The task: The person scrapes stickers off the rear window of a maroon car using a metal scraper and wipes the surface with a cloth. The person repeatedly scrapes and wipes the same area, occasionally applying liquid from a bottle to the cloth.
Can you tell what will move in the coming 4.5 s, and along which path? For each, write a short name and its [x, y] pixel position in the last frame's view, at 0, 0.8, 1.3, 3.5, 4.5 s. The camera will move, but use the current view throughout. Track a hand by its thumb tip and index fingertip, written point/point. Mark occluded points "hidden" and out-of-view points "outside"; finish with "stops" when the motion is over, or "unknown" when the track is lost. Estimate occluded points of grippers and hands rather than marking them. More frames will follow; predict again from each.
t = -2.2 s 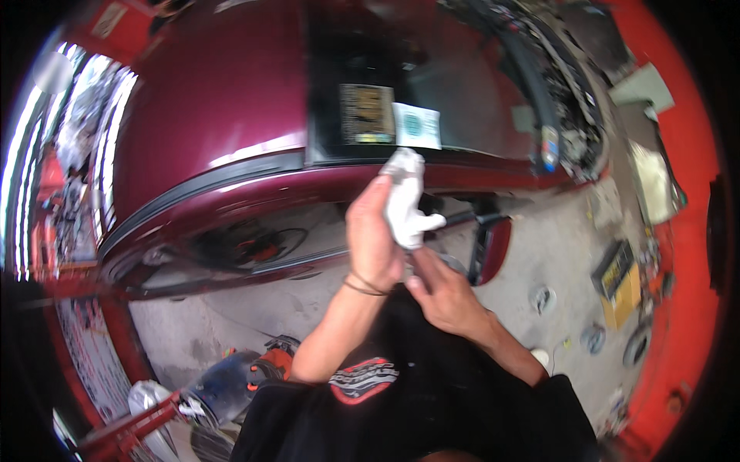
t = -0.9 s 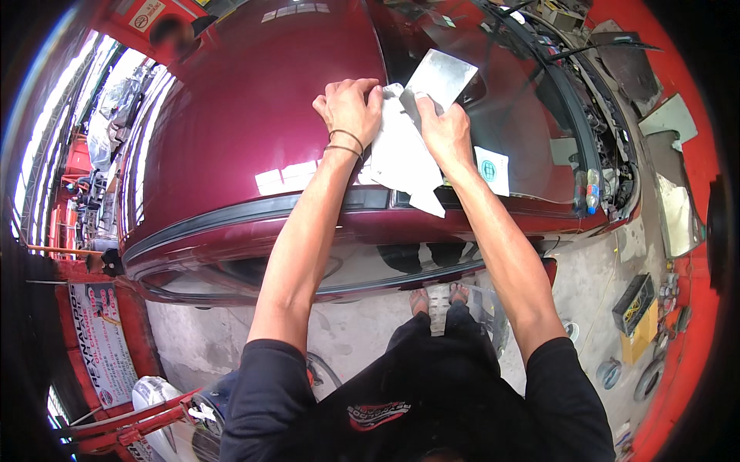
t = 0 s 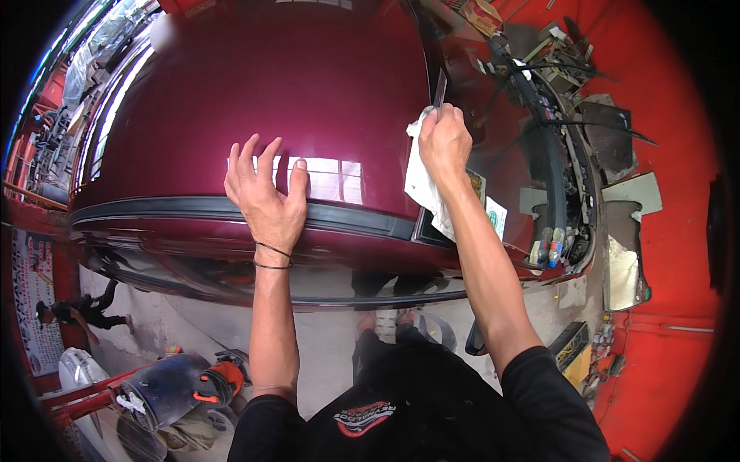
white cloth: [423, 173] [449, 144] [425, 177] stops
flat metal scraper: [441, 90] [462, 122] [474, 142] [479, 132] [445, 86]
left hand: [298, 165]/[278, 142] [305, 157]/[282, 136] [434, 398]/[470, 395] [210, 170]/[194, 150] [206, 172]/[194, 155]
right hand: [431, 111]/[437, 110] [445, 89]/[452, 94] [459, 137]/[446, 141] [458, 131]/[451, 140] [430, 96]/[440, 109]

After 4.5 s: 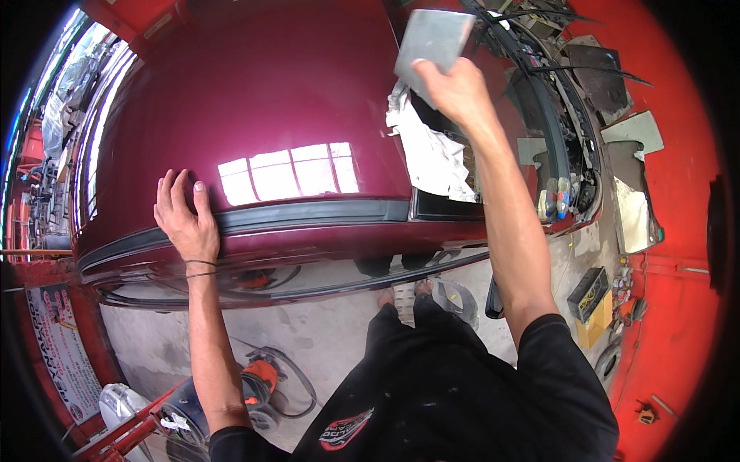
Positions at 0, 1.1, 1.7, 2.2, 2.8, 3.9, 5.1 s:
white cloth: [429, 148] [425, 150] [418, 122] [411, 77] [417, 96] [430, 145] [429, 218]
flat metal scraper: [432, 51] [428, 66] [413, 46] [430, 19] [527, 201] [533, 207] [537, 205]
left hand: [198, 185]/[183, 171] [197, 186]/[181, 172] [197, 193]/[182, 177] [199, 183]/[180, 166] [409, 69]/[381, 41] [404, 134]/[399, 95] [406, 209]/[413, 168]
right hand: [418, 64]/[431, 75] [420, 88]/[428, 95] [412, 68]/[418, 67] [415, 32]/[428, 46] [516, 198]/[510, 198] [521, 197]/[515, 198] [529, 197]/[518, 199]

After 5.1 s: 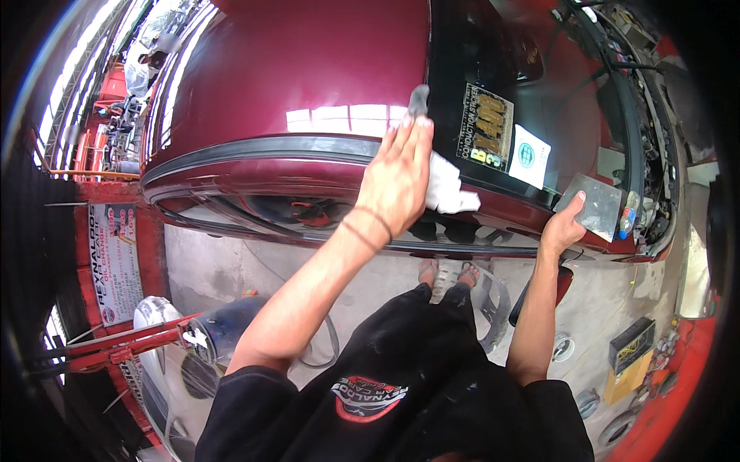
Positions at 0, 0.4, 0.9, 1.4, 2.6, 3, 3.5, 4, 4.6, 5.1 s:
white cloth: [439, 179] [402, 171] [321, 148] [321, 149] [311, 159] [311, 157] stops
flat metal scraper: [591, 207] [597, 211] [460, 73] [396, 79] [391, 49] [389, 47] [389, 46] [390, 41] [380, 51] [388, 47]
left hand: [416, 166]/[425, 121] [383, 179]/[410, 151] [304, 135]/[304, 107] [302, 141]/[302, 113] [294, 150]/[295, 124] [296, 147]/[296, 122] stops
right hand: [581, 193]/[572, 196] [591, 198]/[580, 187] [455, 95]/[465, 74] [429, 103]/[433, 63] [419, 81]/[432, 64] stops

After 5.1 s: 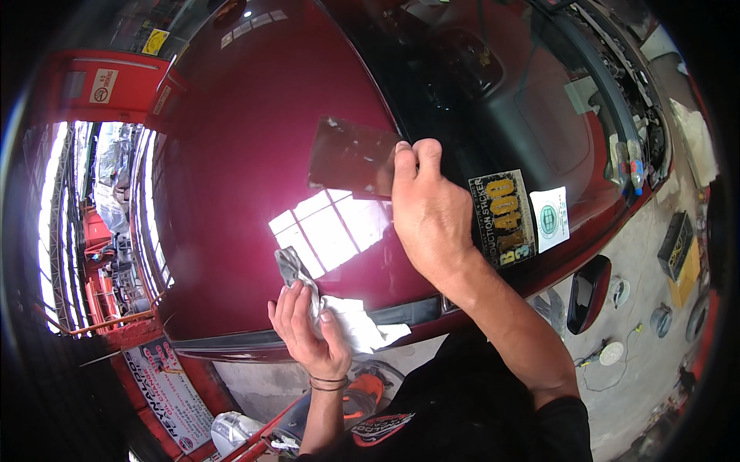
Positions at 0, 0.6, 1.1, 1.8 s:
flat metal scraper: [354, 157] [369, 139] stops

